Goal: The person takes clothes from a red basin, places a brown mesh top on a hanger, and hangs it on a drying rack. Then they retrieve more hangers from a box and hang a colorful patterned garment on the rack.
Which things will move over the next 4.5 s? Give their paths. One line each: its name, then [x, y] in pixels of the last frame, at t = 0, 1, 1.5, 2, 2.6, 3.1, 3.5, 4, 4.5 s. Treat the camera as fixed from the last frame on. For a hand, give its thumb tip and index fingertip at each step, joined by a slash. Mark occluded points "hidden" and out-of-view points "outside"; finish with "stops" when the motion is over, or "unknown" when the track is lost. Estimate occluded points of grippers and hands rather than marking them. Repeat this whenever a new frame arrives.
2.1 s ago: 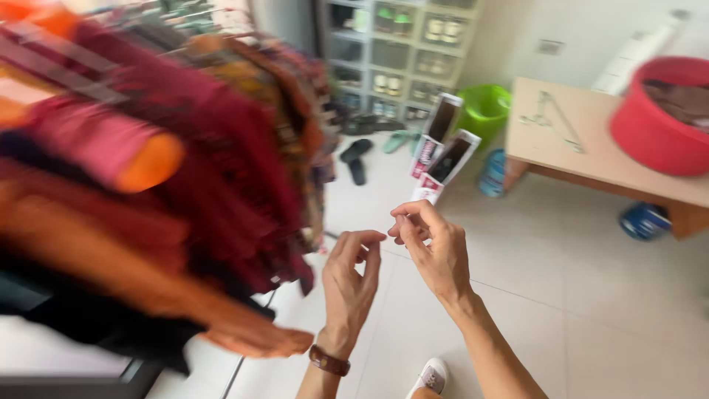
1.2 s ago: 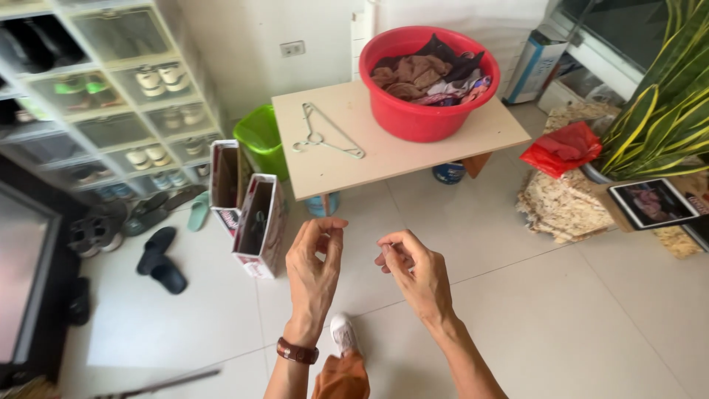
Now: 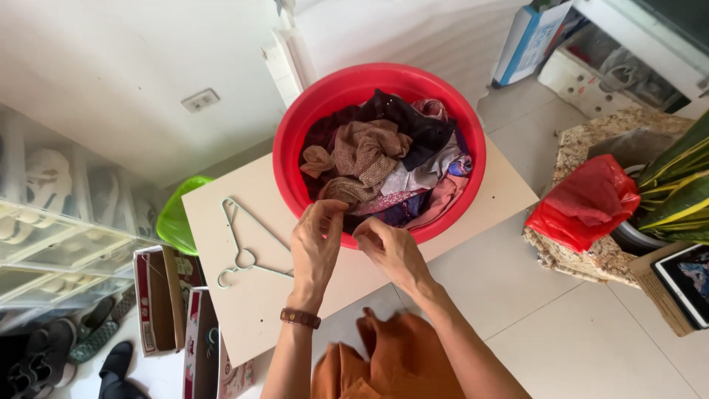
brown mesh top: [360, 157] [360, 157] [360, 157] [360, 157] [360, 157] [360, 157] [347, 134] [362, 17] [376, 84]
colorful floral garment: [460, 163] [465, 155] [448, 142] [357, 108] [359, 163] [363, 188] [364, 178] [361, 87] [331, 93]
left hand: [341, 216]/[346, 208] [355, 145]/[360, 141] [402, 158]/[398, 131] [335, 140]/[325, 109] [344, 123]/[340, 115] [366, 122]/[371, 117] [356, 126]/[356, 119] [334, 41]/[333, 35] [310, 30]/[311, 28]
right hand: [359, 240]/[356, 238] [443, 160]/[453, 141] [414, 146]/[417, 140] [374, 32]/[388, 23] [392, 108]/[393, 105] [388, 116]/[387, 108] [369, 130]/[373, 133] outside outside

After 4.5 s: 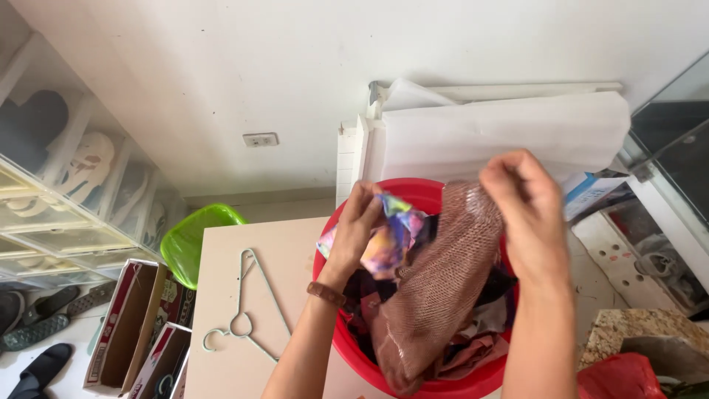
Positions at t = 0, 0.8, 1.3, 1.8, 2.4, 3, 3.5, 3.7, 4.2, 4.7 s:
brown mesh top: [438, 283] [442, 280] [423, 284] [420, 257] [388, 226] [360, 248] [340, 235] [386, 240] [382, 271] [388, 281]
colorful floral garment: [382, 233] [377, 247] [385, 261] [469, 227] [455, 266] [463, 244] [454, 251] [471, 249] [433, 273] [433, 273]
left hand: [382, 199]/[384, 195] [365, 205]/[376, 215] [365, 182]/[357, 169] [409, 233]/[411, 232] [400, 190]/[411, 173] [407, 187]/[419, 179] [395, 211]/[402, 202] [412, 225]/[418, 217] [385, 224]/[388, 216] [410, 227]/[405, 221]
right hand: [480, 163]/[481, 161] [506, 148]/[505, 146] [413, 187]/[425, 209] [474, 153]/[474, 171] [502, 196]/[499, 187] [476, 223]/[489, 195] [562, 208]/[562, 195] [434, 228]/[443, 190] [419, 248]/[442, 183] [391, 250]/[413, 181]

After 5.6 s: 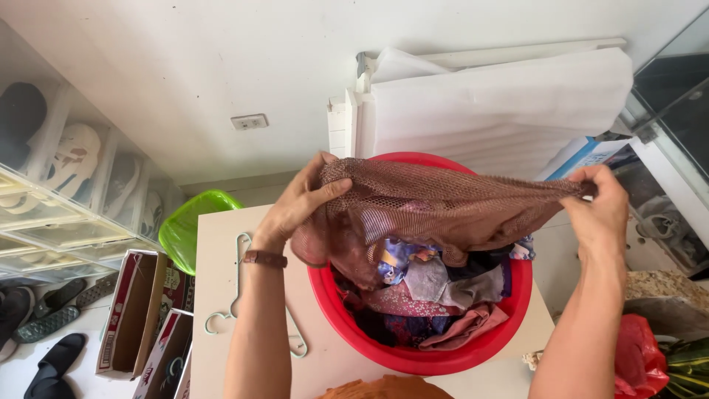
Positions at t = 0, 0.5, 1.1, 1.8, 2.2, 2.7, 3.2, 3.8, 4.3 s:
mint green plastic hanger: [241, 297] [241, 297] [241, 297] [241, 297] [241, 297] [241, 297] [210, 310] [194, 299] [176, 214]
brown mesh top: [432, 211] [441, 187] [392, 296] [422, 286] [404, 280] [369, 295] [386, 290] stops
left hand: [345, 186]/[345, 168] [311, 200]/[304, 191] [304, 309]/[306, 301] [297, 297]/[299, 285] [308, 278]/[311, 260] [233, 285]/[239, 277] [241, 335]/[235, 322] [223, 327]/[218, 326] [227, 254]/[228, 252]
right hand: [559, 195]/[570, 184] [585, 194]/[604, 183] [421, 289]/[418, 276] [338, 265]/[335, 244] [302, 265]/[305, 251] [327, 246]/[324, 235] [255, 314]/[245, 307] [231, 343]/[234, 310] [241, 218]/[248, 205]

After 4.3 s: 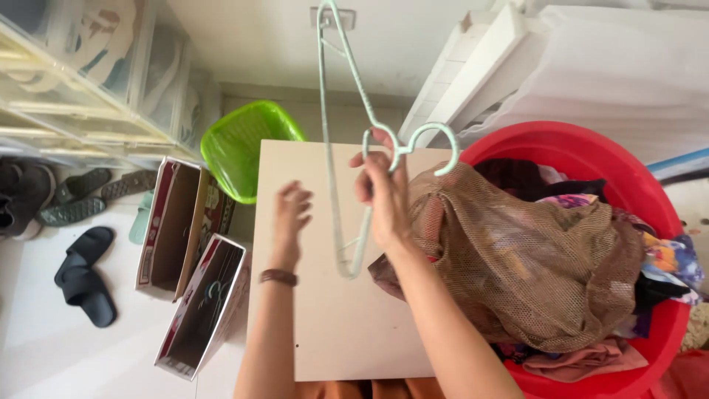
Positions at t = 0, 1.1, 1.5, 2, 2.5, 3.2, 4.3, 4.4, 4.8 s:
mint green plastic hanger: [357, 144] [559, 300] [497, 270] [519, 281] [448, 280] [398, 296] [634, 202] [673, 185] outside
brown mesh top: [521, 260] [532, 302] [573, 306] [629, 352] [564, 356] [522, 341] outside outside hidden
left hand: [300, 189]/[295, 183] [385, 197]/[385, 176] [442, 356]/[463, 316] [528, 282]/[503, 246] [423, 283]/[421, 208] [393, 302]/[383, 254] [650, 273]/outside [691, 261]/outside unknown
right hand: [369, 153]/[374, 131] [596, 314]/[569, 290] [522, 267]/[509, 250] [665, 297]/[563, 241] [498, 260]/[470, 216] [523, 314]/[503, 259] outside unknown

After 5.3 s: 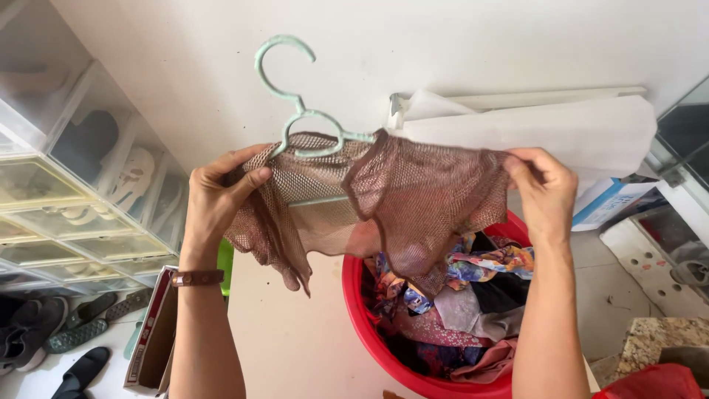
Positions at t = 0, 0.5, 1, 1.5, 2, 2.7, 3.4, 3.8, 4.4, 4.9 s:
mint green plastic hanger: [321, 168] [329, 184] [339, 206] [346, 191] [395, 152] [481, 150] [434, 253] [415, 257] stops
brown mesh top: [377, 205] [359, 227] [367, 228] [392, 228] [400, 183] [448, 183] [446, 300] [438, 294] stops
left hand: [275, 172]/[267, 148] [293, 180]/[287, 157] [313, 192]/[312, 173] [305, 180]/[306, 162] [371, 225]/[382, 202] [370, 259]/[366, 255] [399, 346]/[368, 297] [397, 342]/[386, 338] [405, 346]/[398, 337] [424, 343]/[415, 339]
right hand: [511, 157]/[504, 151] [435, 188]/[440, 157] [456, 157]/[453, 152] [426, 182]/[425, 170] [473, 146]/[478, 135] [573, 153]/[583, 137] [492, 249]/[494, 232] [457, 343]/[462, 343] [449, 350]/[455, 350] [426, 333]/[425, 322]

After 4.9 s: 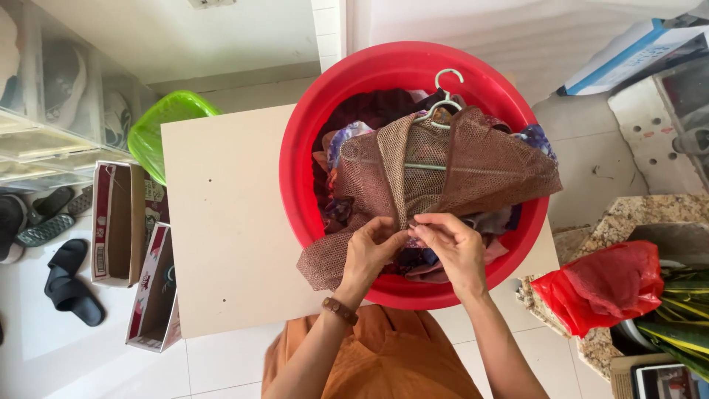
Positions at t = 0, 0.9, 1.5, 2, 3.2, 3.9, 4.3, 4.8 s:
left hand: [409, 235]/[398, 227] [386, 242]/[403, 225] [398, 267]/[394, 243] [408, 229]/[406, 220] [412, 249]/[403, 220] [361, 241]/[363, 236] [396, 232]/[392, 222] [405, 228]/[405, 223]
right hand: [417, 229]/[416, 215] [415, 227]/[405, 214] [432, 221]/[436, 210] [435, 226]/[436, 214] [426, 197]/[431, 205] [443, 185]/[448, 195] [424, 229]/[424, 214] [421, 231]/[421, 219]

